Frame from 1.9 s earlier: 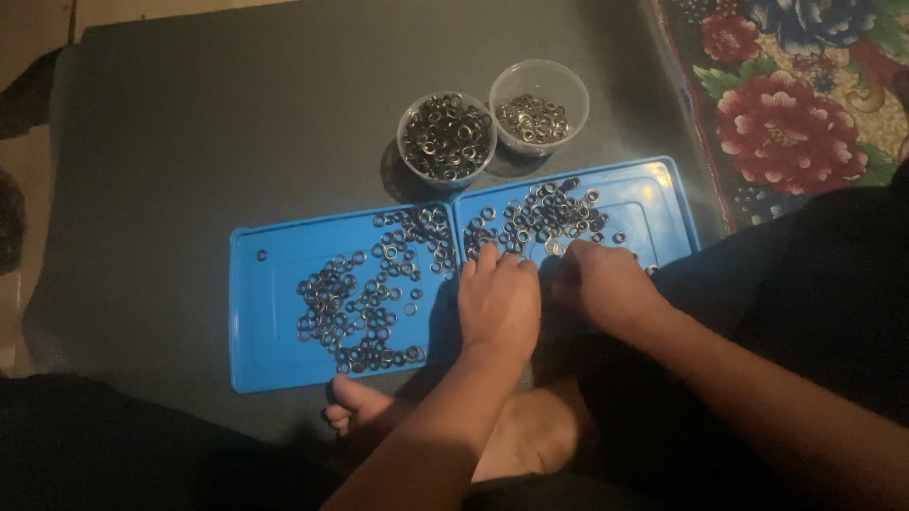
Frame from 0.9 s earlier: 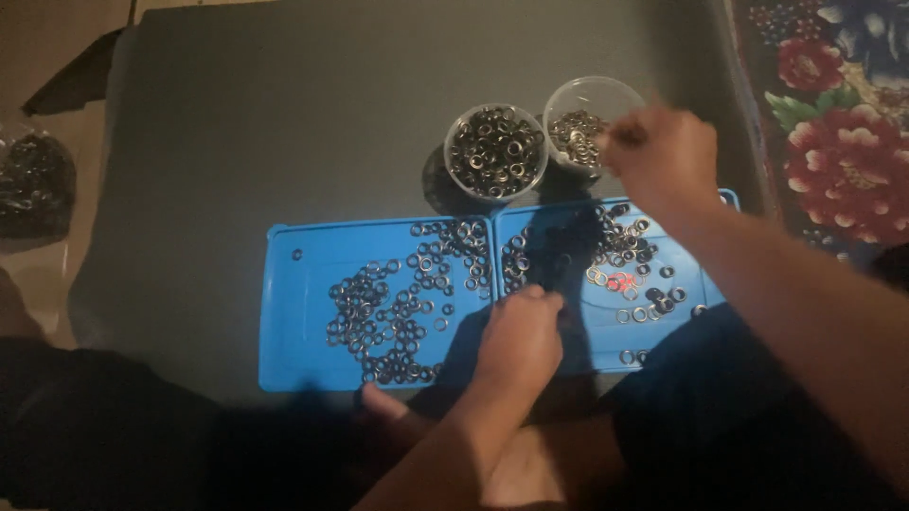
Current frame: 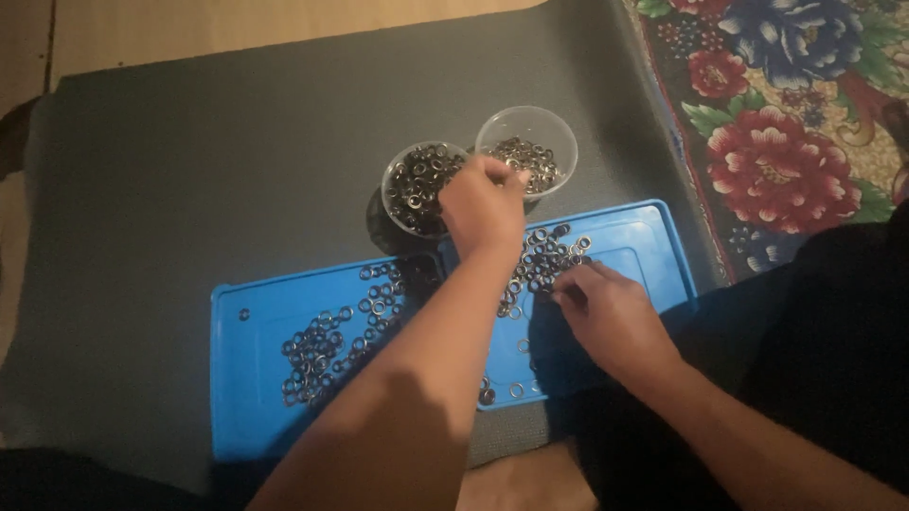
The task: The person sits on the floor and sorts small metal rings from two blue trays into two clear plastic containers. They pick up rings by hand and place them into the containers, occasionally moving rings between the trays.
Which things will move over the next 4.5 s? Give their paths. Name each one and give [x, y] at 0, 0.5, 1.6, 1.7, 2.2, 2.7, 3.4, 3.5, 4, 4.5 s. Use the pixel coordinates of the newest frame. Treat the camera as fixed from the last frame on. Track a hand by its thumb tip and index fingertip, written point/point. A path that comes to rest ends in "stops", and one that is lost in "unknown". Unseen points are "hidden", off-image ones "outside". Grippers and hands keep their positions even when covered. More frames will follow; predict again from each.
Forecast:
pinch of silver metal rings: hidden hidden [548, 296] [541, 296] [534, 301] hidden hidden hidden hidden [580, 261]
left hand: [524, 177]/[511, 179] [534, 335]/[521, 320] [501, 362]/[507, 348] [502, 359]/[505, 346] [520, 342]/[515, 332] [513, 316]/[507, 304] [505, 315]/[502, 305] [505, 325]/[504, 306] [504, 337]/[488, 314] [519, 346]/[510, 335]
right hand: [562, 298]/[558, 287] [580, 313]/[582, 275] [564, 301]/[560, 283] [555, 298]/[553, 282] [549, 315]/[551, 297] [547, 310]/[546, 293] [545, 311]/[547, 291] [545, 314]/[549, 298] [537, 318]/[541, 301] [590, 273]/[591, 265]

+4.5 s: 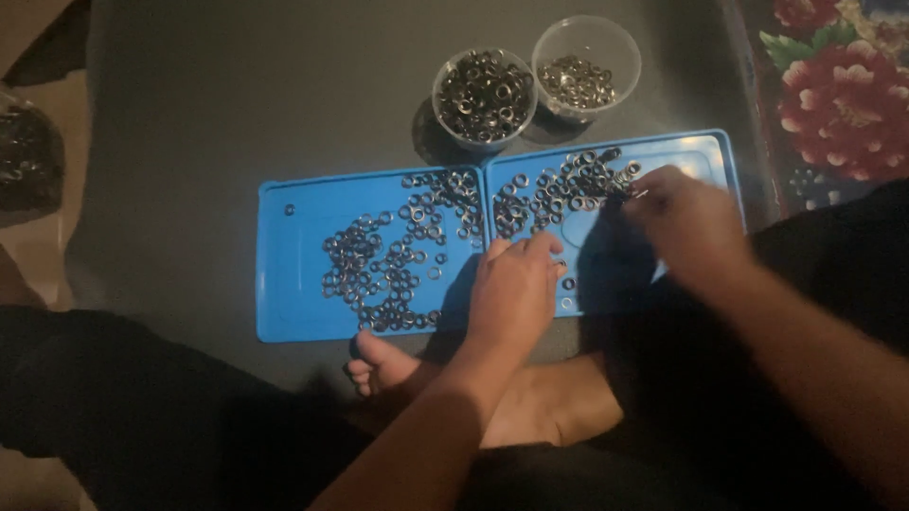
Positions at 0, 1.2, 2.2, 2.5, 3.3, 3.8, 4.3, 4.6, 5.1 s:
pinch of silver metal rings: hidden hidden [529, 228] [541, 257] [494, 226] [423, 238] [434, 264] hidden hidden
left hand: [563, 271]/[556, 259] [588, 261]/[587, 256] [525, 234]/[522, 220] [536, 264]/[535, 259] [489, 228]/[484, 226] [418, 243]/[416, 237] [431, 267]/[429, 259] [443, 269]/[426, 259] [439, 269]/[428, 266]
right hand: [644, 205]/[645, 198] [617, 228]/[616, 215] [637, 218]/[623, 210] [613, 228]/[613, 210] [620, 229]/[609, 219] [613, 231]/[610, 219] [610, 236]/[607, 222] stops

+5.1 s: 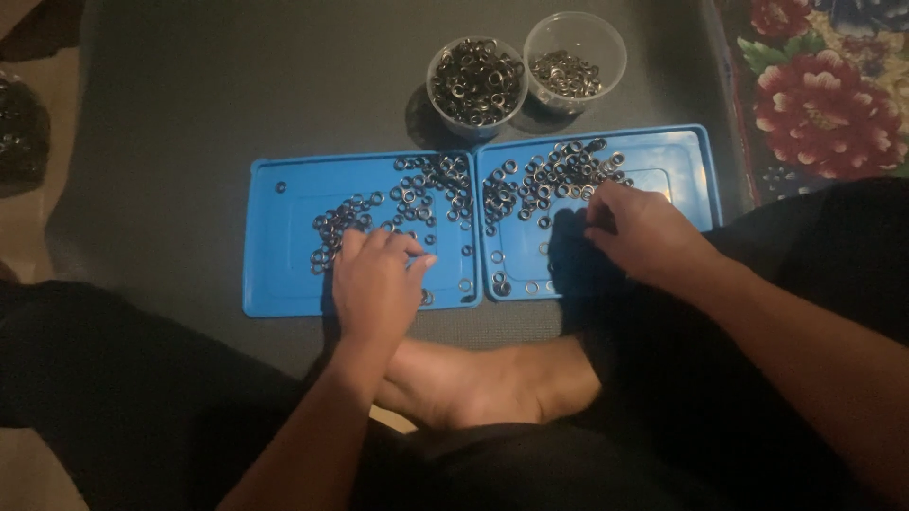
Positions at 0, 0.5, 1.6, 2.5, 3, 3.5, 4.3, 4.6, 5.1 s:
left hand: [428, 258]/[418, 255] [454, 281]/[445, 279] [454, 279]/[449, 276] [466, 260]/[463, 260] [455, 271]/[455, 256] [465, 273]/[456, 264] [404, 279]/[403, 278] [408, 284]/[407, 281] [383, 283]/[380, 276]

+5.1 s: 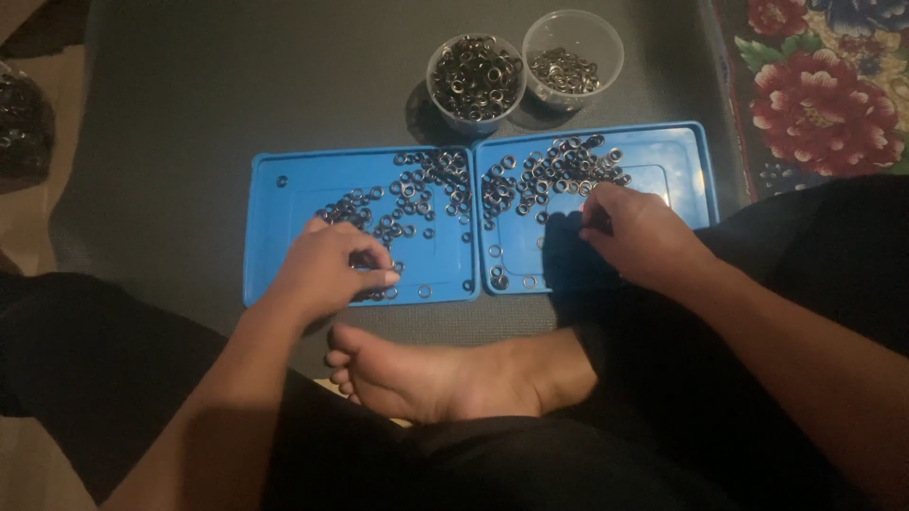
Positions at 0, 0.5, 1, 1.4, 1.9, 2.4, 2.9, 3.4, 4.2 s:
left hand: [384, 281]/[381, 274] [384, 292]/[385, 280] [384, 286]/[381, 282] [414, 289]/[411, 287] [419, 291]/[421, 289] [411, 294]/[411, 288] [370, 288]/[363, 281] [384, 300]/[381, 287] [372, 298]/[367, 287]

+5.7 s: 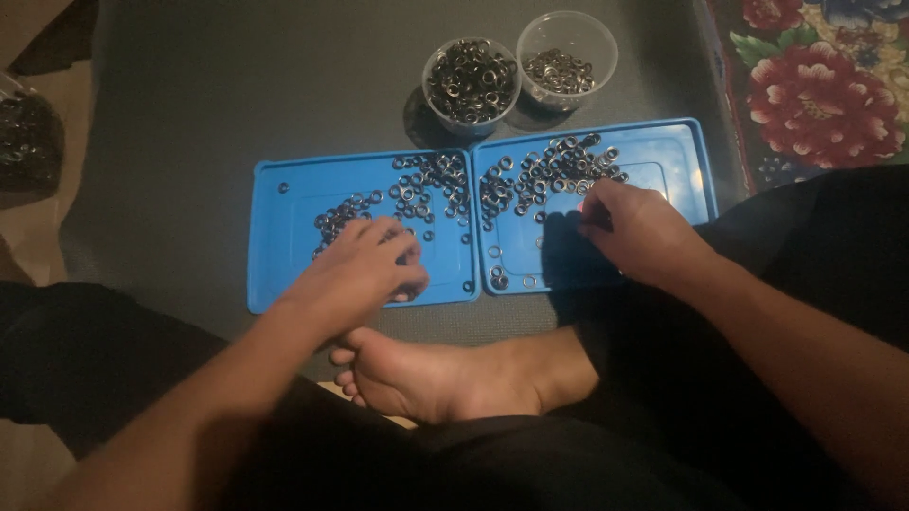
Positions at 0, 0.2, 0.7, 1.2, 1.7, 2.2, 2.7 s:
pinch of silver metal rings: hidden hidden hidden [572, 209] [583, 90] [602, 66] hidden
pinch of silver metal rings: hidden hidden hidden [481, 216] [571, 89] [567, 53] hidden
left hand: [398, 295]/[400, 297] [398, 293]/[400, 293] [401, 301]/[395, 298] [475, 228]/[471, 218] [568, 93]/[567, 87] [565, 51]/[563, 67] [565, 272]/[541, 212]
right hand: [596, 232]/[586, 219] [594, 231]/[587, 218] [595, 235]/[589, 219] [583, 215]/[583, 202] [588, 91]/[590, 83] [615, 90]/[608, 68] [584, 225]/[586, 167]

